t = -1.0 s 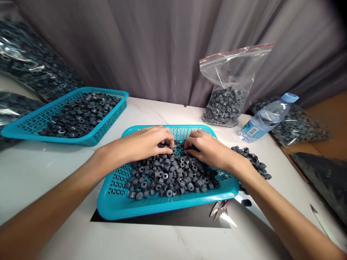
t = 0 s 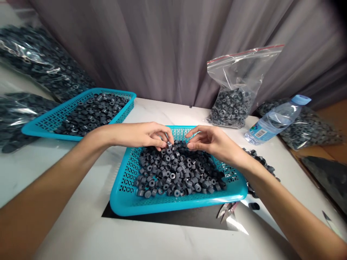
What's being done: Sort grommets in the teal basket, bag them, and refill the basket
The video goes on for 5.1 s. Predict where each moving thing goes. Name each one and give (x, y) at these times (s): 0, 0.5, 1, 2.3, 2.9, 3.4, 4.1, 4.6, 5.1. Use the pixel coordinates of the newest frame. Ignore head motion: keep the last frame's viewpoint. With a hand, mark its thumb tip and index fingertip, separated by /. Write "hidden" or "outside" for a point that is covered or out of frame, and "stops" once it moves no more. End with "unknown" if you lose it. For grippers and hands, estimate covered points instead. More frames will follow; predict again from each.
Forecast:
dark gray rubber grommet: (169, 144) (181, 142) (184, 139) hidden hidden hidden hidden hidden hidden
left hand: (167, 148)/(173, 147) (192, 149)/(187, 140) (187, 144)/(183, 139) (177, 149)/(179, 144) (187, 160)/(188, 150) (173, 149)/(179, 145) (178, 146)/(177, 148) (182, 148)/(180, 147) (182, 139)/(181, 136)
right hand: (186, 148)/(186, 140) (183, 143)/(186, 143) (184, 141)/(186, 142) (201, 148)/(198, 148) (206, 139)/(204, 140) (205, 147)/(202, 146) (208, 136)/(200, 135) (197, 150)/(199, 155) (204, 143)/(201, 146)

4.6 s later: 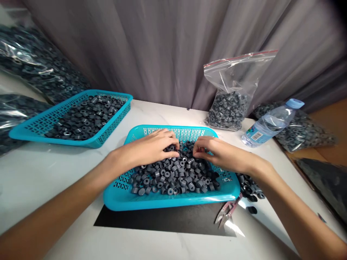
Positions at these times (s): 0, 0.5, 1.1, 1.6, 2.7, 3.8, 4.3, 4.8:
left hand: (179, 152)/(177, 150) (179, 142)/(178, 140) (180, 152)/(176, 155) (180, 154)/(178, 153) (189, 146)/(192, 138) (156, 155)/(156, 151) (177, 153)/(170, 150) (182, 144)/(180, 146)
right hand: (195, 154)/(197, 159) (202, 147)/(199, 149) (199, 154)/(196, 157) (199, 150)/(195, 150) (184, 143)/(187, 147) (197, 142)/(196, 141) (197, 138)/(196, 136) (179, 148)/(175, 145)

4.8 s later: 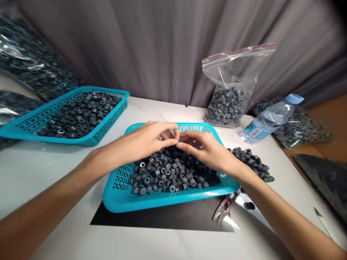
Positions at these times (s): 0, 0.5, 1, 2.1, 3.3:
left hand: (180, 141)/(178, 143) (183, 144)/(180, 134) (162, 153)/(157, 153) (185, 138)/(183, 137) (185, 136)/(185, 135)
right hand: (176, 145)/(172, 143) (182, 139)/(183, 142) (199, 139)/(197, 135) (182, 137)/(182, 133) (188, 135)/(184, 128)

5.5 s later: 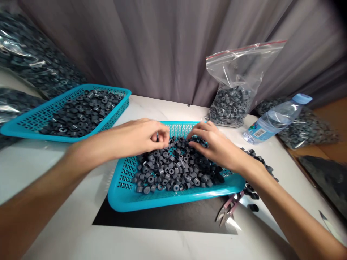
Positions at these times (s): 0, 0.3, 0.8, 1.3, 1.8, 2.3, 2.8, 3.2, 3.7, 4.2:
dark gray rubber grommet: hidden hidden hidden (184, 134) (177, 132) (183, 132) (183, 131) (185, 132) (182, 133) hidden
left hand: (169, 142)/(167, 144) (172, 145)/(170, 142) (176, 136)/(172, 135) (188, 133)/(186, 134) (181, 129)/(176, 133) (189, 133)/(185, 138) (187, 127)/(186, 132) (192, 128)/(184, 132) (186, 128)/(180, 134) (176, 148)/(173, 143)
right hand: (191, 143)/(187, 141) (180, 150)/(175, 149) (183, 140)/(182, 140) (184, 137)/(187, 134) (189, 137)/(189, 137) (182, 137)/(182, 132) (184, 134)/(187, 136) (183, 135)/(184, 133) (186, 134)/(186, 137) (198, 134)/(195, 129)

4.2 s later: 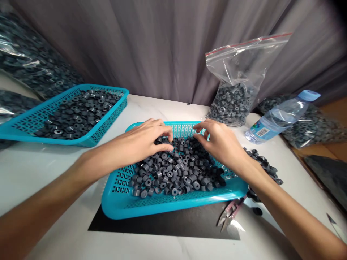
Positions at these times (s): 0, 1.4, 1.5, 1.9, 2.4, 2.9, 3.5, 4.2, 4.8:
teal plastic basket of grommets: (174, 168) (174, 168) (174, 168) (174, 168) (174, 168) (172, 158) stops
left hand: (175, 149)/(171, 144) (183, 140)/(180, 135) (180, 136)/(178, 133) (167, 149)/(168, 148) (159, 151)/(157, 154) (161, 145)/(163, 143) (170, 137)/(173, 135) (182, 153)/(181, 145) (175, 143)/(180, 137)
right hand: (197, 134)/(194, 129) (179, 145)/(180, 140) (184, 142)/(182, 138) (198, 134)/(193, 133) (186, 144)/(186, 149) (184, 153)/(179, 151) (182, 155)/(180, 151) (185, 144)/(184, 146) (196, 134)/(193, 130)

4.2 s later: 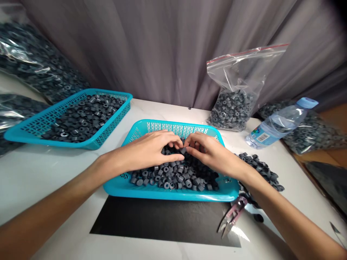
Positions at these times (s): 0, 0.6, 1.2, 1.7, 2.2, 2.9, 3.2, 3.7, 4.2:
left hand: (184, 157)/(183, 149) (177, 147)/(182, 141) (184, 161)/(184, 157) (186, 161)/(185, 162) (184, 148)/(184, 149) (186, 143)/(183, 142) (190, 144)/(185, 140) (189, 146)/(190, 136) (183, 156)/(192, 148)
right hand: (187, 148)/(186, 150) (197, 138)/(195, 134) (198, 146)/(196, 149) (199, 156)/(197, 155) (201, 146)/(199, 145) (195, 139)/(189, 140) (190, 140)/(189, 141) (191, 143)/(185, 140) (197, 146)/(198, 145)

